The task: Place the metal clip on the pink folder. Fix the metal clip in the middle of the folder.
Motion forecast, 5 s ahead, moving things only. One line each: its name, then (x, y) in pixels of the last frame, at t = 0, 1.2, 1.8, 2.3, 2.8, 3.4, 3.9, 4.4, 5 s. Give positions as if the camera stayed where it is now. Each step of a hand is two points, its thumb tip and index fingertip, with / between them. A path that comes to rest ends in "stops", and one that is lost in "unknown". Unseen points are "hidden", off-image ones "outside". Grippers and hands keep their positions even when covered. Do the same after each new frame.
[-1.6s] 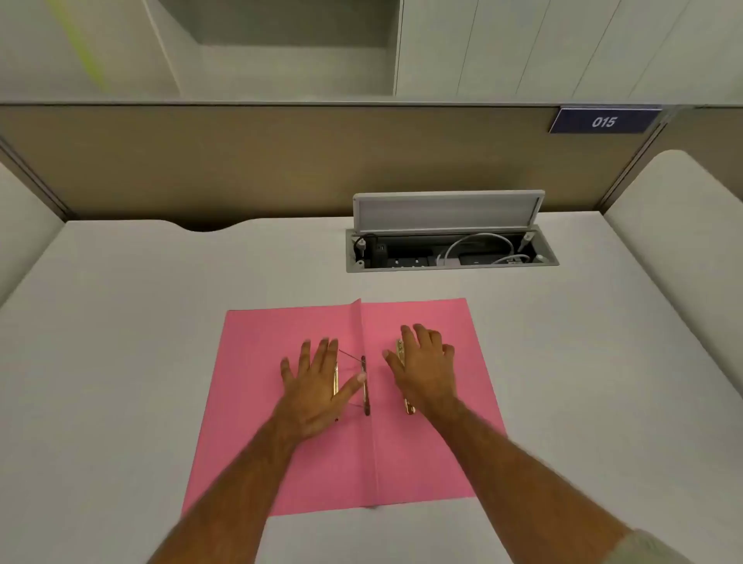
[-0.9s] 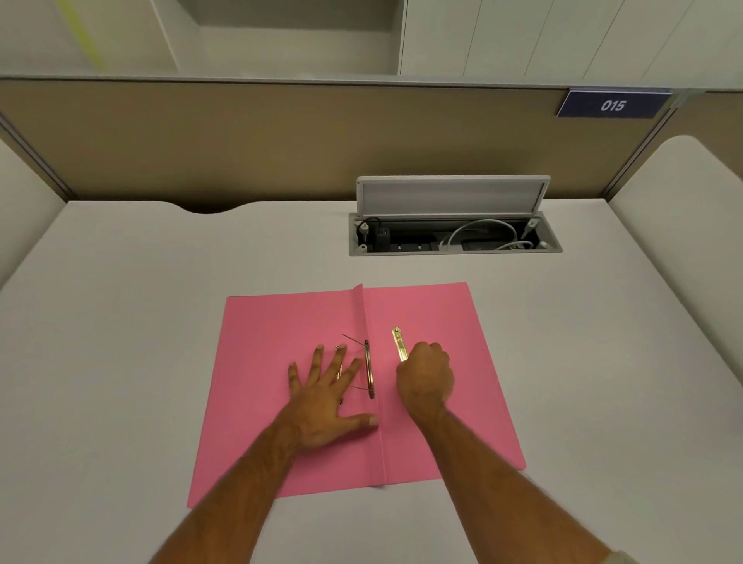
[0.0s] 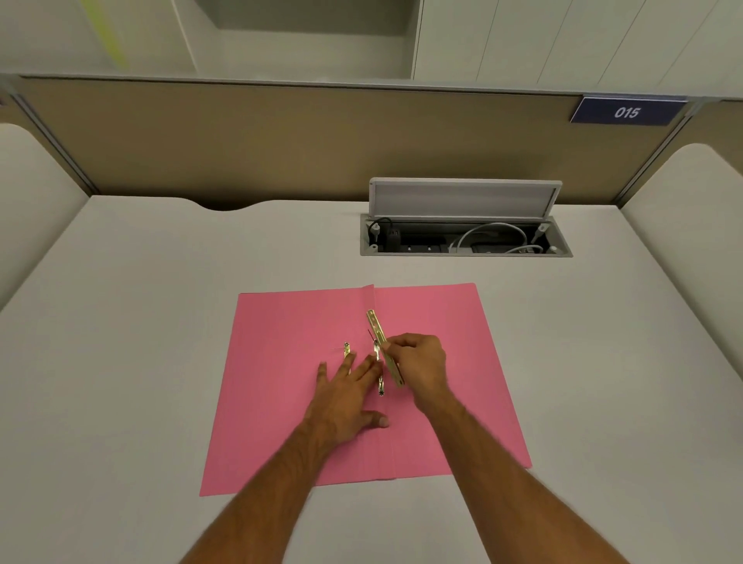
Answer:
gold metal clip bar: (384, 347) (381, 358) (376, 362) (378, 363) (380, 366) (378, 367) (376, 365) stops
left hand: (393, 419)/(380, 356) (383, 378)/(387, 357) (378, 386)/(381, 357) (391, 397)/(382, 359) (395, 415)/(367, 353) stops
right hand: (385, 348)/(382, 345) (382, 358)/(379, 355) (375, 362)/(373, 359) (379, 363)/(376, 360) (382, 362)/(377, 359) (383, 352)/(379, 346) (381, 336)/(379, 340) (375, 335)/(374, 332) (378, 323)/(377, 327)

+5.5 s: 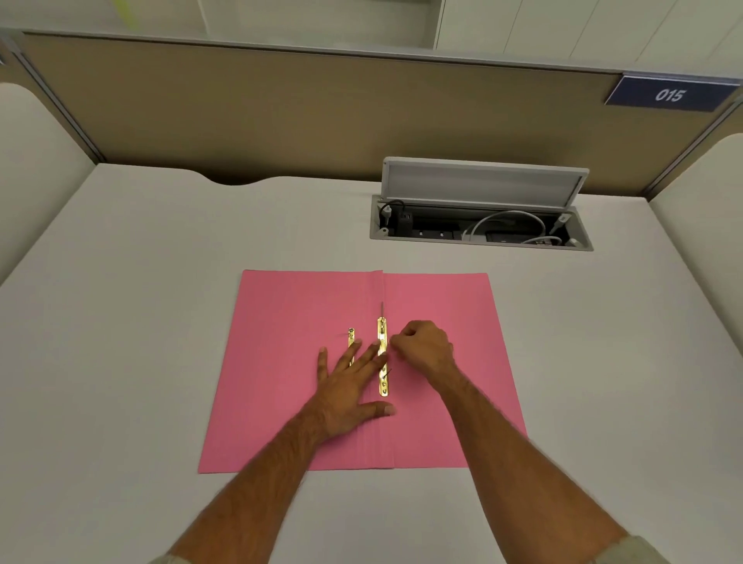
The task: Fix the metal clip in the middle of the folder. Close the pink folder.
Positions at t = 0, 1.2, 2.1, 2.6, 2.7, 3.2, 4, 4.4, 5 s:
pink folder: (370, 366) (370, 366) (370, 366) (370, 366) (370, 366) (370, 341) stops
left hand: (396, 406)/(385, 346) (383, 398)/(386, 347) (385, 397)/(386, 347) (364, 364)/(366, 334) (346, 353)/(340, 323) (305, 341)/(267, 322) (273, 333)/(239, 328) (265, 329)/(233, 330) (260, 337)/(232, 334)
right hand: (392, 340)/(395, 346) (386, 394)/(386, 394) (397, 396)/(391, 391) (377, 423)/(389, 352) (379, 426)/(393, 355) (376, 393)/(389, 329) (375, 390)/(383, 318) stops

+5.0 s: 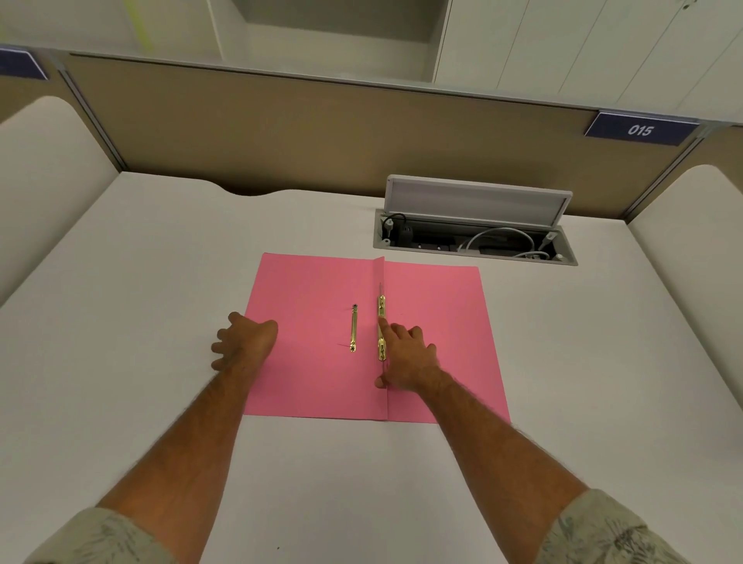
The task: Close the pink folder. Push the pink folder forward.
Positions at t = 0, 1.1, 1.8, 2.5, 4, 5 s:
pink folder: (371, 337) (371, 338) (395, 337) (440, 331) (428, 340) (318, 258)
left hand: (270, 332)/(242, 329) (239, 321)/(235, 333) (360, 250)/(354, 265) (488, 286)/(483, 287) (384, 326)/(383, 312) (258, 256)/(265, 244)
right hand: (376, 385)/(384, 317) (375, 386)/(385, 316) (400, 304)/(418, 271) (493, 265)/(490, 261) (466, 343)/(482, 337) (367, 256)/(377, 232)

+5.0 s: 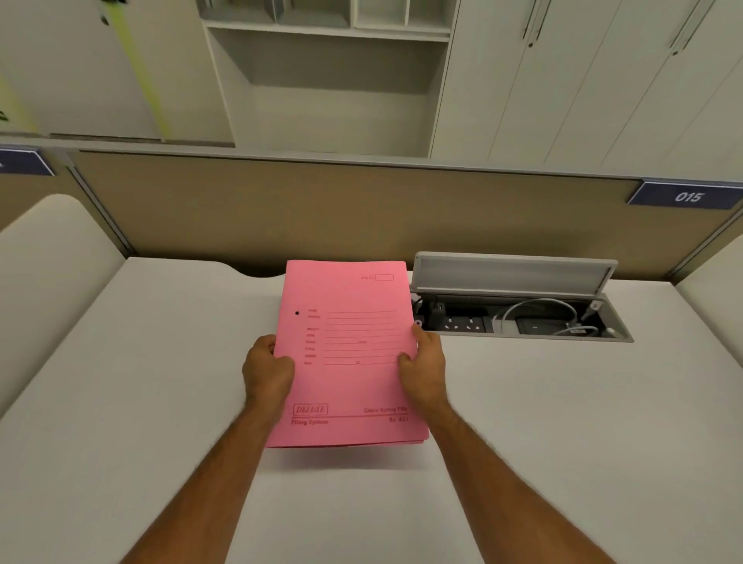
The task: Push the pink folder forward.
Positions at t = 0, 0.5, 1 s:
pink folder: (347, 352) (348, 333) (351, 331)
left hand: (284, 361)/(290, 346) (298, 350)/(294, 333) (307, 345)/(303, 330)
right hand: (405, 354)/(413, 323) (389, 339)/(394, 307) (379, 340)/(392, 316)

